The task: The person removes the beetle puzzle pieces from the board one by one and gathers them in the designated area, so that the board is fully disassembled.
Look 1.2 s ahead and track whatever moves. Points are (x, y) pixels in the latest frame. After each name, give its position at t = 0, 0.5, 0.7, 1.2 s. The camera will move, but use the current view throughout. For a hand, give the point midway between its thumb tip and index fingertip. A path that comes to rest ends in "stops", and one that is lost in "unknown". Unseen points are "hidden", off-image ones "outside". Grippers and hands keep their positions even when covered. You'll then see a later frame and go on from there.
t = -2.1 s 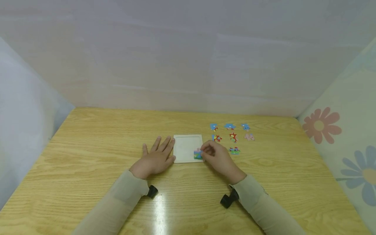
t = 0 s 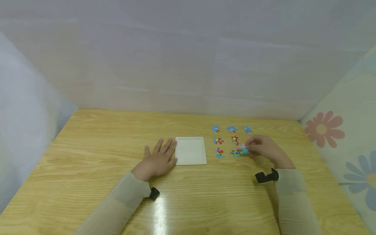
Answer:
blue and green puzzle piece: (243, 149) (252, 151) (254, 152) (254, 154)
right hand: (241, 146) (248, 148) stops

